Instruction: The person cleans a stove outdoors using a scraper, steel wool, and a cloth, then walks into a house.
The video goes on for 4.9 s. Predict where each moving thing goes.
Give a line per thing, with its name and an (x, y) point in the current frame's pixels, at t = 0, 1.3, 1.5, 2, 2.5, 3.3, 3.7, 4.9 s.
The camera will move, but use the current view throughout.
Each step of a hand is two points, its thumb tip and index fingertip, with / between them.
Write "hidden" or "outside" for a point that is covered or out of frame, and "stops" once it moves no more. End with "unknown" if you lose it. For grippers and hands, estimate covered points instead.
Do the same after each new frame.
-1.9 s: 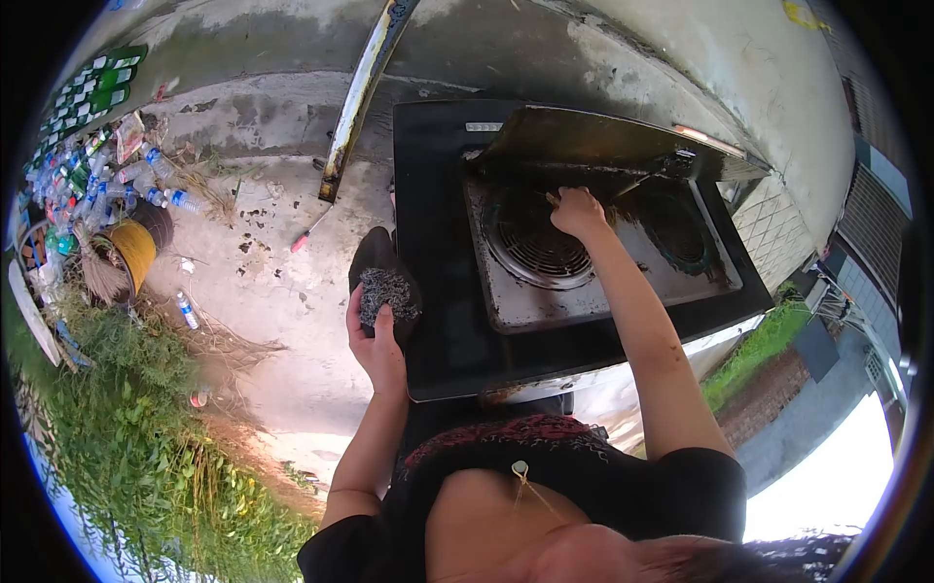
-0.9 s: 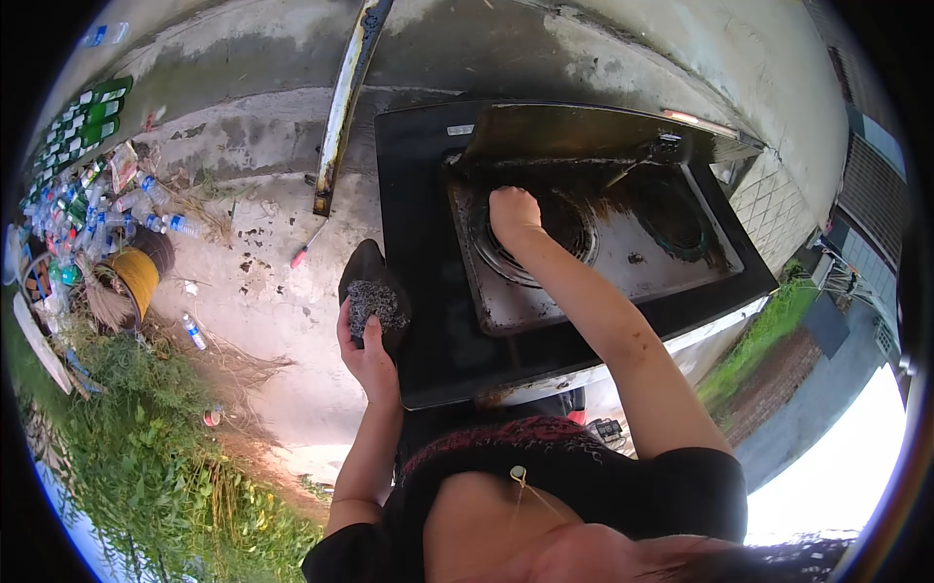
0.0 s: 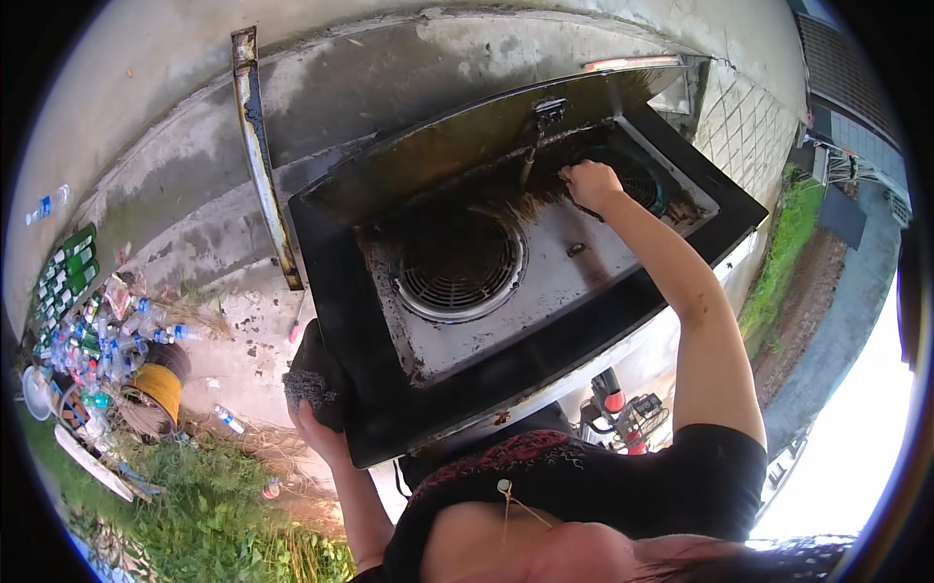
right hand: (575, 185)/(567, 178) (555, 181)/(555, 171) (596, 173)/(593, 160) (583, 164)/(583, 163) (570, 176)/(575, 173) (567, 168)/(570, 163) (583, 164)/(583, 158) (613, 158)/(610, 146)

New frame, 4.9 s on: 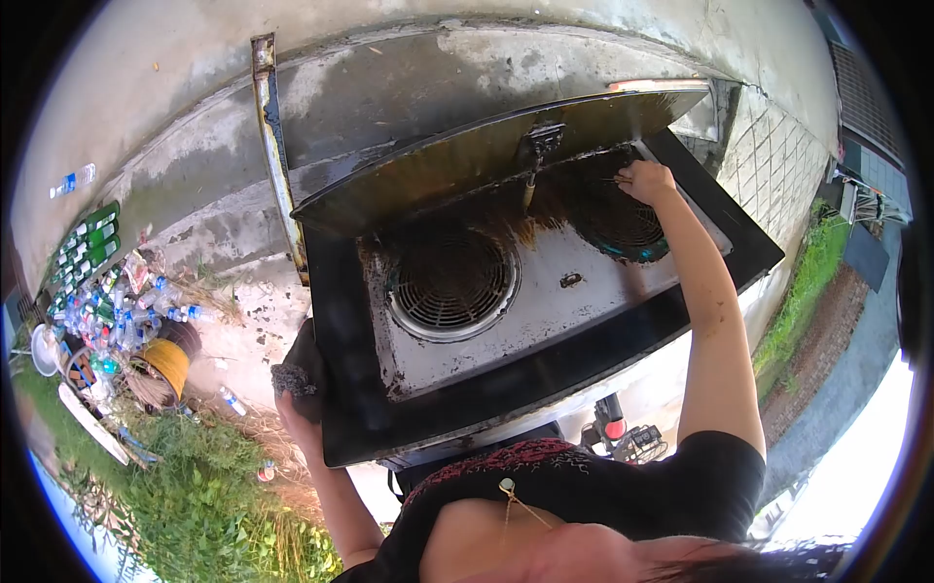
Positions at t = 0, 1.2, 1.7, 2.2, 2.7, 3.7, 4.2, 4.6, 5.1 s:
metal scraper with wooden handle: hidden hidden hidden (564, 247) (544, 227) (596, 430) (536, 463) (674, 435) (694, 400)
steel wool ball: (290, 379) (290, 381) (290, 379) (290, 380) (289, 379) (286, 450) (441, 492) (597, 430) (644, 365)
gray and purple cloth: (305, 354) (300, 357) (302, 360) (302, 362) (298, 362) (315, 472) (403, 505) (359, 401) (477, 205)
left hand: (280, 389)/(286, 371) (282, 391)/(280, 374) (286, 392)/(283, 375) (283, 390)/(283, 373) (280, 390)/(284, 374) (275, 466)/(264, 433) (433, 511)/(425, 484) (369, 405)/(357, 380) (493, 235)/(498, 203)
right hand: (622, 186)/(621, 173) (586, 231)/(591, 222) (556, 206)/(567, 203) (588, 257)/(598, 257) (570, 243)/(573, 234) (542, 472)/(543, 465) (455, 500)/(469, 492) (593, 444)/(598, 447) (637, 388)/(650, 373)

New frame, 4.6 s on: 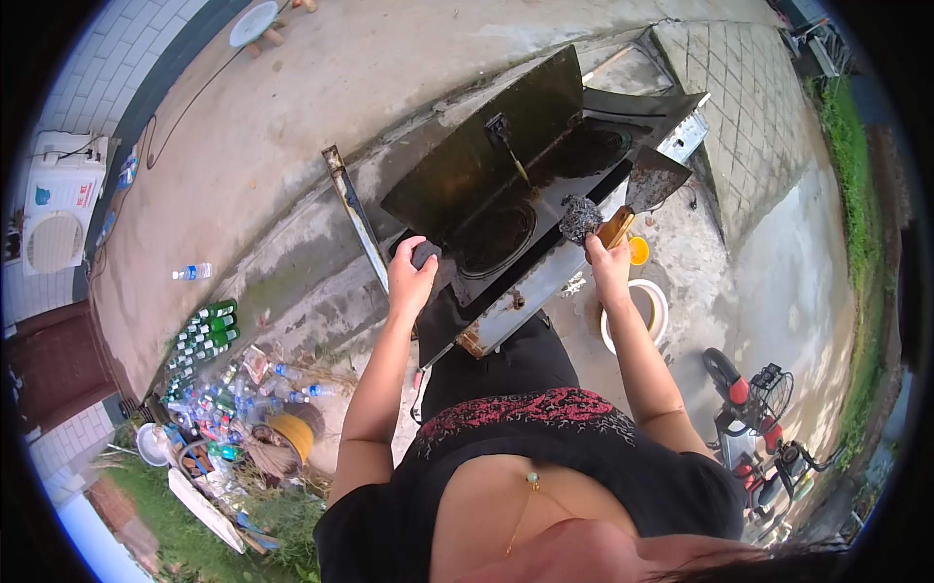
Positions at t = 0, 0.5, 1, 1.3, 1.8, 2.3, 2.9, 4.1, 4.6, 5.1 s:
metal scraper with wooden handle: (642, 195) (677, 197) (676, 193) (680, 199) (708, 232) (707, 232) (679, 198) (695, 215) (697, 215) (692, 209)
steel wool ball: (579, 219) (625, 200) (626, 204) (630, 206) (654, 243) (650, 236) (628, 206) (640, 222) stops
gray and purple cloth: (425, 255) (493, 189) (486, 202) (465, 210) (507, 210) (482, 204) (466, 250) (484, 209) (471, 221) (475, 224)
left hand: (431, 256)/(421, 239) (511, 204)/(506, 184) (476, 225)/(475, 220) (457, 214)/(465, 209) (517, 199)/(506, 190) (505, 208)/(501, 200) (462, 240)/(458, 233) (512, 227)/(509, 225) (523, 214)/(522, 210) (528, 204)/(524, 198)
right hand: (589, 234)/(596, 237) (628, 215)/(634, 204) (622, 220)/(634, 203) (626, 217)/(641, 208) (646, 249)/(657, 245) (647, 247)/(658, 244) (621, 216)/(632, 207) (634, 232)/(647, 222) (632, 233)/(650, 228) (631, 231)/(646, 221)

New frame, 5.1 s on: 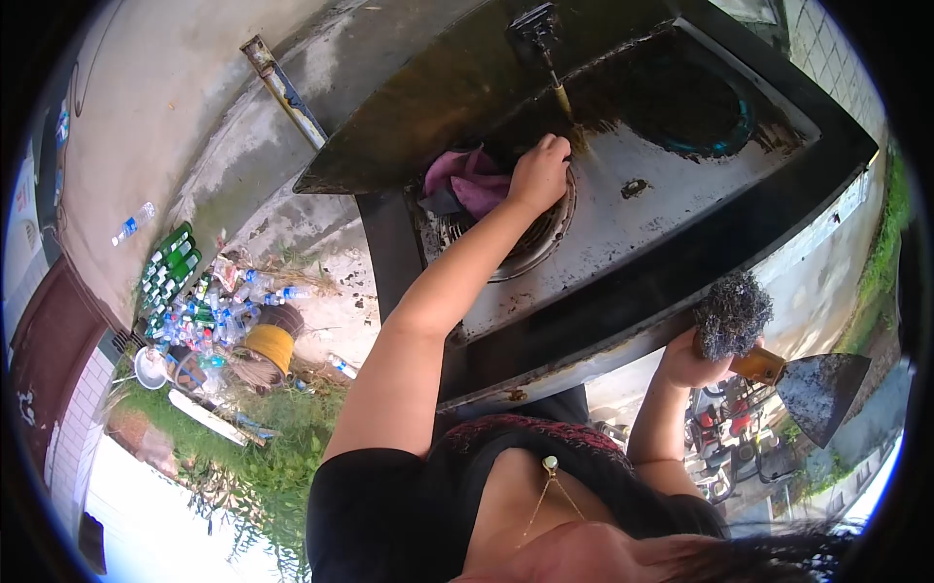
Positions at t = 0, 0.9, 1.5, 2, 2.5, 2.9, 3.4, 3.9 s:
gray and purple cloth: (470, 184) (473, 176) (474, 176) (485, 196) (468, 184) (469, 187) (457, 190) (480, 195)
left hand: (566, 163)/(562, 155) (552, 195)/(553, 184) (547, 197)/(554, 193) (542, 252)/(541, 239) (552, 204)/(545, 200) (539, 231)/(537, 225) (490, 248)/(488, 240) (526, 255)/(528, 241)

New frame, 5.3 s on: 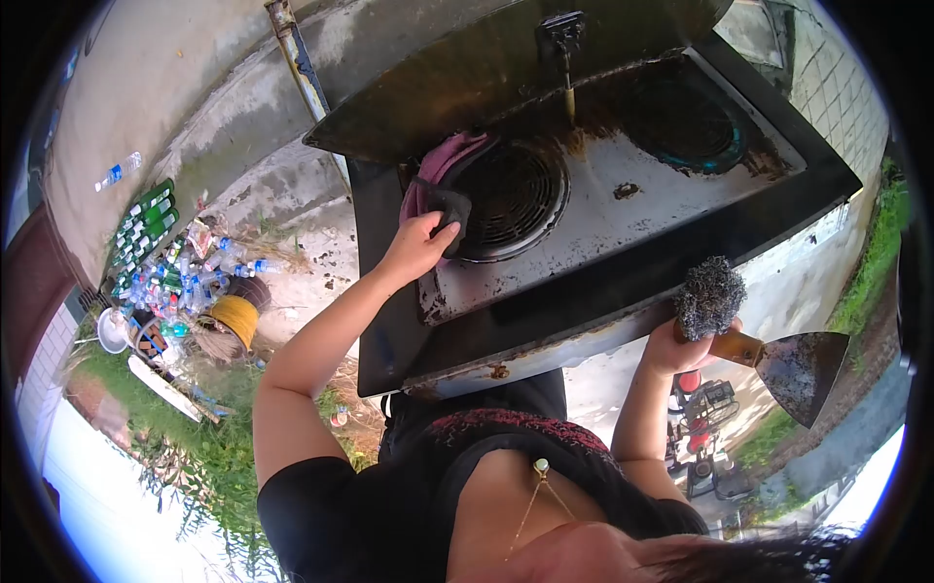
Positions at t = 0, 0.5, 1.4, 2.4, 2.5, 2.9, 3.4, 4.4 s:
gray and purple cloth: (439, 184) (434, 165) (438, 189) (454, 184) (451, 181) (442, 172) (454, 187) (457, 177)
left hand: (457, 232)/(443, 238) (485, 136)/(477, 129) (468, 252)/(471, 242) (494, 235)/(494, 230) (521, 224)/(520, 218) (433, 224)/(431, 221) (473, 243)/(476, 237) (484, 224)/(482, 221)

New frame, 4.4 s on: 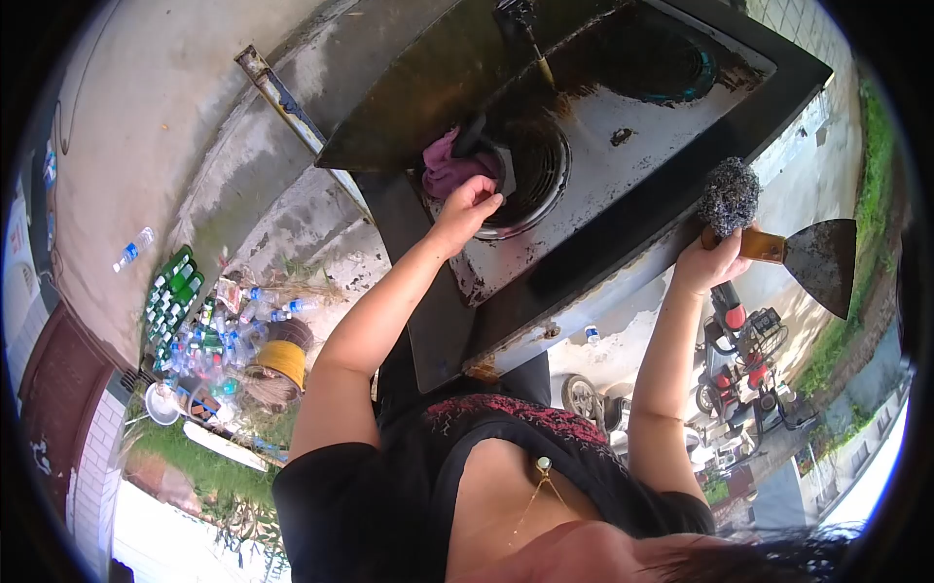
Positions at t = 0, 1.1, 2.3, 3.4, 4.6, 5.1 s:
metal scraper with wooden handle: (798, 255) (801, 246) (773, 193) (540, 190) hidden hidden
steel wool ball: (730, 197) (727, 194) (687, 188) (510, 130) hidden hidden
gray and purple cloth: (464, 162) (496, 188) (378, 349) (459, 188) hidden hidden
left hand: (500, 198)/(497, 197) (608, 226)/(608, 217) (321, 345)/(317, 308) (451, 218)/(443, 183) (768, 316)/(755, 318) (696, 206)/(692, 206)
right hand: (718, 216)/(743, 214) (733, 218)/(734, 197) (708, 213)/(700, 205) (556, 230)/(565, 193) (690, 396)/(685, 401) (807, 361)/(804, 362)

